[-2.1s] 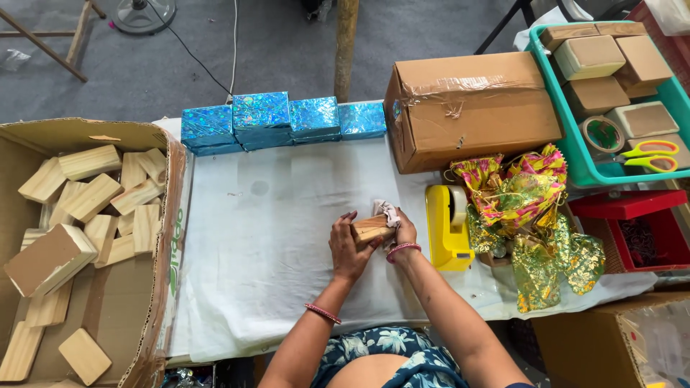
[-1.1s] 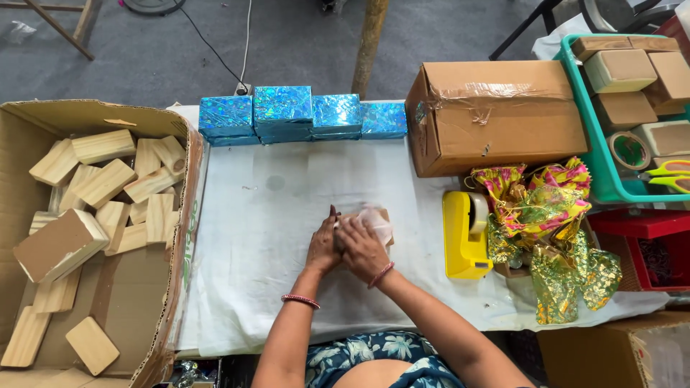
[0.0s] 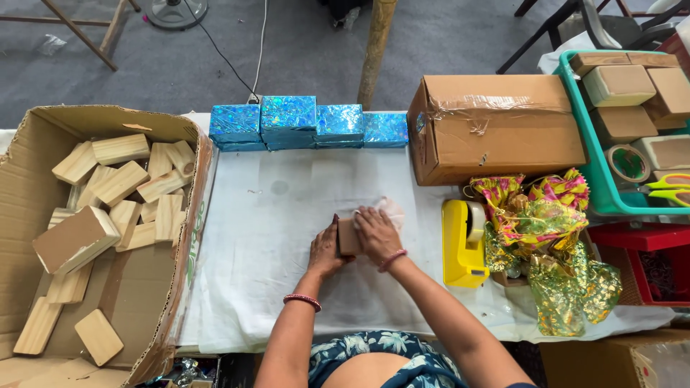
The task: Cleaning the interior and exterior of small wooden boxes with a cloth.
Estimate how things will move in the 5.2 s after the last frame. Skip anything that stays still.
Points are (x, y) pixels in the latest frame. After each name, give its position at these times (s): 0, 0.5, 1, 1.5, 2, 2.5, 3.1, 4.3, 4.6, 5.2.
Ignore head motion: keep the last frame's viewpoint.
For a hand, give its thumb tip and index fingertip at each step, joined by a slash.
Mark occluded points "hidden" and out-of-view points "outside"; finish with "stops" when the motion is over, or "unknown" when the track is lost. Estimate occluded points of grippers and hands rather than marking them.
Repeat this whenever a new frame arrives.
pale pink cloth: (386, 218) (372, 217) (379, 214) (384, 221) (362, 222) (377, 214) (379, 229) (391, 227) (365, 230) (369, 217)
left hand: (354, 260)/(333, 214) (355, 257)/(335, 215) (355, 257)/(334, 214) (355, 259)/(334, 214) (347, 248)/(337, 221) (353, 259)/(335, 216) (357, 261)/(334, 217) (352, 256)/(337, 226) stops
right hand: (359, 233)/(356, 214) (345, 245)/(340, 223) (350, 232)/(353, 208) (367, 246)/(364, 227) (330, 246)/(332, 219) (345, 227)/(352, 203) (368, 234)/(379, 214) (369, 254)/(362, 238) (346, 255)/(333, 243) (341, 232)/(337, 216)

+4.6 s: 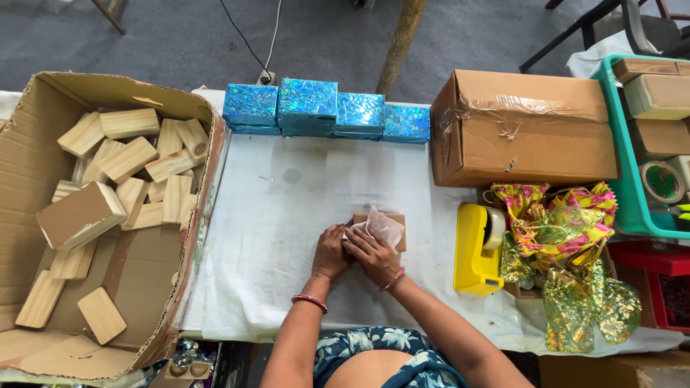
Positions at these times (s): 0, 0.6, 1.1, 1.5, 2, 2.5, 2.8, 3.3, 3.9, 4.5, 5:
pale pink cloth: (379, 227) (384, 215) (395, 251) (406, 220) (373, 226) (398, 217) (381, 214) (413, 227) (392, 219) (411, 239) (372, 212)
left hand: (355, 247)/(346, 225) (358, 249)/(349, 224) (363, 251)/(356, 220) (364, 252)/(354, 220) (348, 241)/(327, 213) (365, 254)/(333, 210) (357, 246)/(329, 213) (362, 250)/(337, 210) (361, 253)/(353, 218) (361, 251)/(350, 217) (354, 245)/(329, 211)
right hand: (358, 251)/(346, 239) (354, 228)/(351, 210) (393, 248)/(407, 230) (372, 218)/(384, 199) (347, 256)/(339, 233) (365, 223)/(368, 204) (345, 236)/(344, 219) (385, 238)/(383, 214) (382, 209)/(386, 196) (412, 234)/(420, 217) (337, 232)/(336, 210)

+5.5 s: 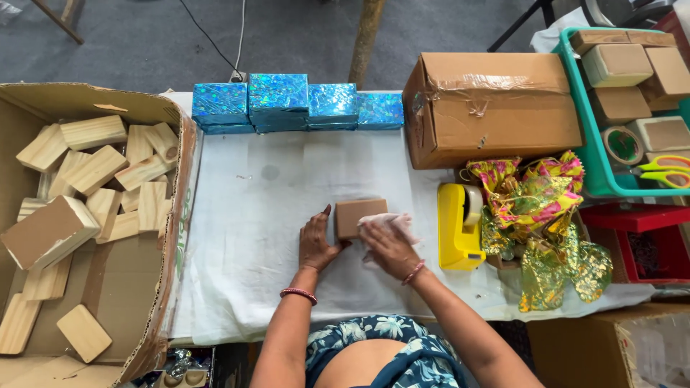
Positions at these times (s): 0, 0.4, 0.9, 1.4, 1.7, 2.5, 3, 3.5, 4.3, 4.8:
pale pink cloth: (389, 230) (380, 226) (365, 220) (378, 223) (373, 221) (374, 211) (384, 212) (384, 214) (400, 234) (369, 214)
left hand: (349, 244)/(326, 204) (349, 247)/(332, 194) (349, 246)/(326, 210) (355, 252)/(332, 212) (350, 249)/(331, 213) (358, 254)/(332, 213) (356, 255)/(330, 212) (354, 252)/(329, 215) (357, 248)/(344, 200) (347, 246)/(320, 206)
right hand: (373, 249)/(363, 229) (363, 236)/(363, 213) (348, 237)/(337, 220) (366, 243)/(354, 231) (348, 245)/(348, 224) (347, 223)/(350, 202) (353, 224)/(357, 203) (346, 213)/(353, 192) (393, 231)/(395, 216) (334, 238)/(327, 217)

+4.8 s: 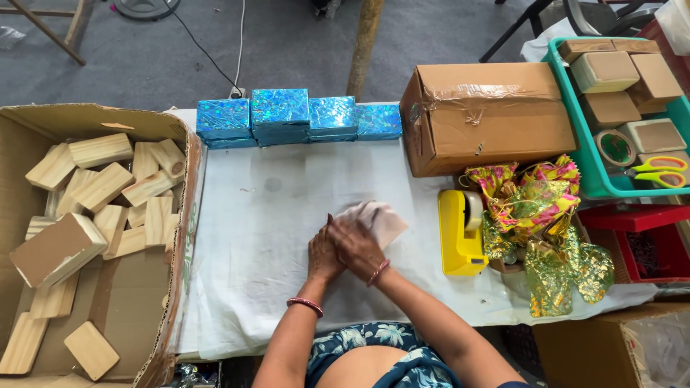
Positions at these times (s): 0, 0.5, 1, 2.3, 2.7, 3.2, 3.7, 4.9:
pale pink cloth: (375, 222) (396, 221) (376, 222) (374, 217) (368, 216) (379, 211) (389, 206) (397, 226)
left hand: (354, 254)/(326, 216) (362, 259)/(330, 219) (347, 248)/(336, 223) (342, 246)/(327, 219) (358, 247)/(327, 219) (348, 246)/(336, 224) (359, 247)/(332, 216) (360, 252)/(336, 216)
right hand: (341, 246)/(333, 226) (377, 246)/(369, 220) (340, 234)/(340, 212) (341, 236)/(334, 220) (362, 212)/(354, 198) (348, 223)/(345, 203) (362, 211)/(355, 200) (396, 234)/(396, 221)

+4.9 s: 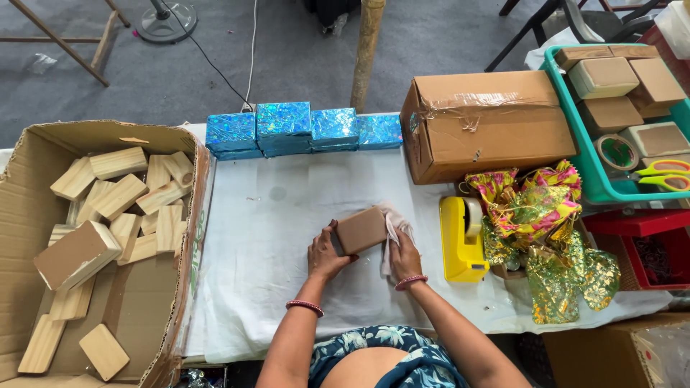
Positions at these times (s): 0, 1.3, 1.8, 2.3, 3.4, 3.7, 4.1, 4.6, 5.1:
small brown wooden box: (361, 231) (356, 233) (357, 233) (359, 243) (379, 247) (383, 247) (377, 250) (374, 251) (359, 251)
pale pink cloth: (394, 233) (384, 221) (383, 225) (390, 227) (405, 240) (399, 242) (411, 249) (394, 247) (370, 249)
left hand: (357, 258)/(333, 222) (357, 259)/(330, 219) (358, 259)/(331, 222) (364, 264)/(343, 232) (380, 269)/(368, 235) (379, 262)/(372, 239) (365, 257)/(364, 242) (364, 259)/(366, 237) (361, 257)/(349, 240)
right hand: (393, 240)/(394, 227) (375, 245)/(361, 236) (344, 239)/(337, 218) (366, 238)/(370, 228) (362, 222)/(362, 220) (391, 212)/(393, 215) (372, 230)/(375, 230) (390, 223)/(383, 220) (370, 221)/(360, 221)

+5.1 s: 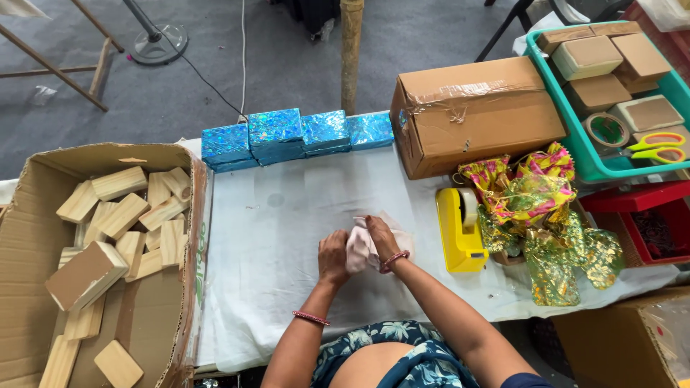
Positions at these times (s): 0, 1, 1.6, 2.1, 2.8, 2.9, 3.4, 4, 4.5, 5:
small brown wooden box: (361, 248) (361, 242) (341, 225) (335, 225) (341, 227) (347, 226) (338, 227) (333, 232) (335, 233) (345, 238)
pale pink cloth: (372, 245) (374, 228) (342, 247) (354, 239) (366, 228) (369, 233) (358, 243) (373, 242) (362, 254) (365, 230)
left hand: (364, 254)/(351, 237) (375, 255)/(360, 232) (342, 224)/(347, 210) (328, 227)/(347, 217) (323, 226)/(340, 212) (320, 223)/(335, 212) (326, 222)/(320, 211) (319, 225)/(308, 204) (332, 228)/(317, 202) (335, 232)/(347, 211)
right hand: (370, 218)/(360, 219) (384, 214)/(361, 217) (360, 221)/(355, 199) (345, 226)/(342, 199) (369, 205)/(357, 201) (370, 214)/(356, 212) (349, 262)/(348, 230) (350, 231)/(348, 201) (356, 240)/(352, 213) (349, 255)/(352, 213)

